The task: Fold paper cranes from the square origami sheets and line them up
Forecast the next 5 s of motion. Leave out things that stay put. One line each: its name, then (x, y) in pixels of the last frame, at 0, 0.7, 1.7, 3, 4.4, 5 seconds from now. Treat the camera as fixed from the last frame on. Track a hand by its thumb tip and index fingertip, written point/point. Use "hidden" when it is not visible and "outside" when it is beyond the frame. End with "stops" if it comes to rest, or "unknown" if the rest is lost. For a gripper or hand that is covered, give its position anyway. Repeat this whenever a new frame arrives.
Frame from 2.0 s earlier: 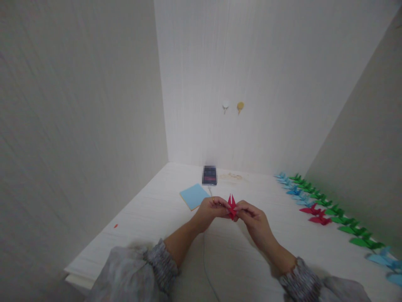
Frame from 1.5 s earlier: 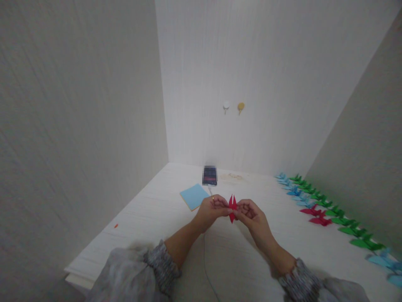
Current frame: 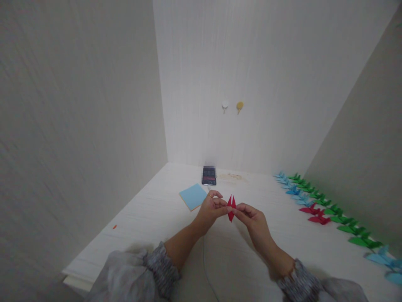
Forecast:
red paper crane: (231, 209) (232, 209) (231, 221) (231, 218) (229, 219) (227, 215)
left hand: (232, 209)/(222, 198) (233, 210)/(230, 202) (234, 219)/(230, 218) (234, 217)/(229, 218) (234, 216)/(232, 214) (233, 211)/(232, 210)
right hand: (235, 210)/(233, 213) (236, 210)/(234, 215) (235, 211)/(235, 216) (243, 203)/(237, 202) (239, 215)/(235, 213) (237, 212)/(233, 210)

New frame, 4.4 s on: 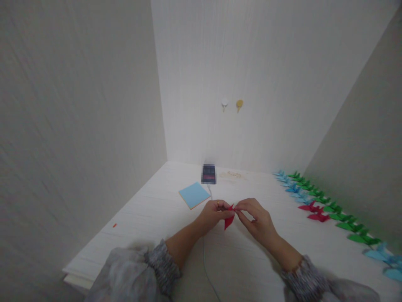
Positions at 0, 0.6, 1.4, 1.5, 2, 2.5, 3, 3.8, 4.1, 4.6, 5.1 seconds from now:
red paper crane: (229, 217) (228, 213) (228, 210) (227, 210) (231, 213) (230, 212) (230, 213) (229, 208) (228, 209) (228, 214) (228, 210)

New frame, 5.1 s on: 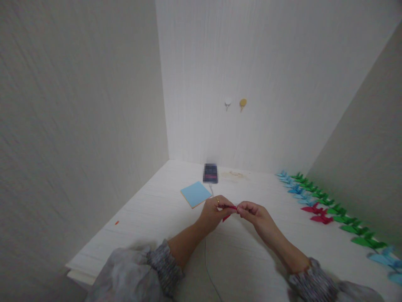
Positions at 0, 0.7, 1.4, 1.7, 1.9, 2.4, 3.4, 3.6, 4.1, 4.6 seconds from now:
left hand: (236, 210)/(235, 210) (236, 209)/(235, 209) (238, 213)/(236, 210) (237, 213)/(235, 209) (238, 213)/(236, 210) (237, 214)/(234, 208) (235, 213)/(230, 218) (234, 212)/(231, 219) (230, 206)/(230, 215) (228, 207)/(228, 217)
right hand: (238, 208)/(238, 213) (241, 208)/(239, 214) (240, 207)/(241, 214) (243, 204)/(242, 209) (240, 206)/(239, 209) (239, 210)/(239, 212) (239, 210)/(239, 225) (238, 210)/(239, 224) (240, 208)/(237, 220) (243, 211)/(241, 223)

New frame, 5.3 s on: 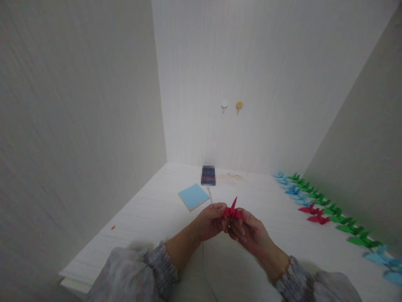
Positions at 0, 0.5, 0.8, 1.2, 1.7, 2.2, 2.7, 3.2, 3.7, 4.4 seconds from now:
red paper crane: (232, 212) (233, 212) (232, 212) (231, 210) (229, 205) (230, 207) (233, 203) (234, 205) (235, 205) (238, 203)
right hand: (241, 211)/(241, 223) (246, 209)/(248, 228) (247, 207)/(249, 229) (247, 206)/(250, 228) (254, 198)/(245, 208) (244, 204)/(246, 215) (236, 212)/(238, 208) (239, 209)/(242, 215) (240, 208)/(244, 214) (244, 206)/(247, 213)

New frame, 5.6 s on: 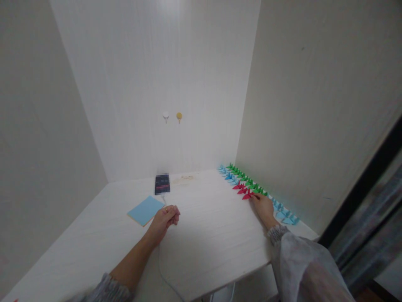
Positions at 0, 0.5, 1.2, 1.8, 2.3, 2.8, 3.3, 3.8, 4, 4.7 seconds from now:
light blue origami sheet: (146, 211) (146, 211) (146, 211) (146, 211) (146, 211) (146, 211) (147, 208) (146, 209) (146, 210) (159, 207)
left hand: (178, 207)/(178, 215) (178, 207)/(180, 216) (177, 207)/(179, 216) (177, 207)/(179, 216) (177, 208)/(179, 216) (174, 206)/(176, 215) (159, 216)/(151, 207) (151, 218)/(152, 215) (150, 221)/(152, 218) (163, 215)/(163, 212)
right hand: (253, 195)/(251, 194) (252, 194)/(251, 195) (251, 195)/(251, 195) (252, 195)/(251, 195) (252, 195)/(251, 195) (235, 190)/(234, 190) (176, 211)/(175, 213) (179, 209)/(179, 215) (178, 210)/(178, 216) (167, 204)/(165, 210)

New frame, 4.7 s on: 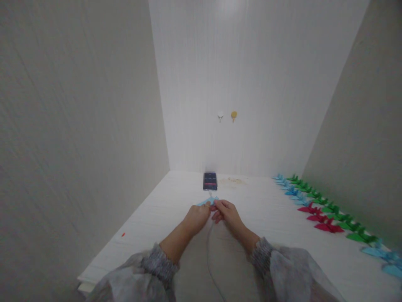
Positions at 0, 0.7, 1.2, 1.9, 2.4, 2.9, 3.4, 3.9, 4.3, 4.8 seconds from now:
light blue origami sheet: (208, 202) (213, 207) (215, 207) (214, 208) (216, 210) (215, 211) (229, 204) (228, 209) (233, 214) (232, 217)
yellow origami paper: hidden hidden hidden (202, 192) (204, 195) (202, 194) (187, 202) (184, 204) stops
left hand: (211, 211)/(211, 207) (210, 205)/(211, 204) (211, 204)/(213, 204) (203, 196)/(207, 198) (205, 197)/(210, 203) (207, 201)/(207, 203) (182, 201)/(178, 190) (216, 196)/(219, 197) (229, 210)/(231, 205) (224, 210)/(226, 208)
right hand: (215, 202)/(213, 207) (223, 201)/(228, 207) (225, 202)/(230, 208) (228, 201)/(228, 204) (228, 200)/(232, 207) (224, 204)/(226, 208) (236, 201)/(238, 206) (235, 203)/(234, 205) (236, 210)/(232, 209) (236, 215)/(232, 211)

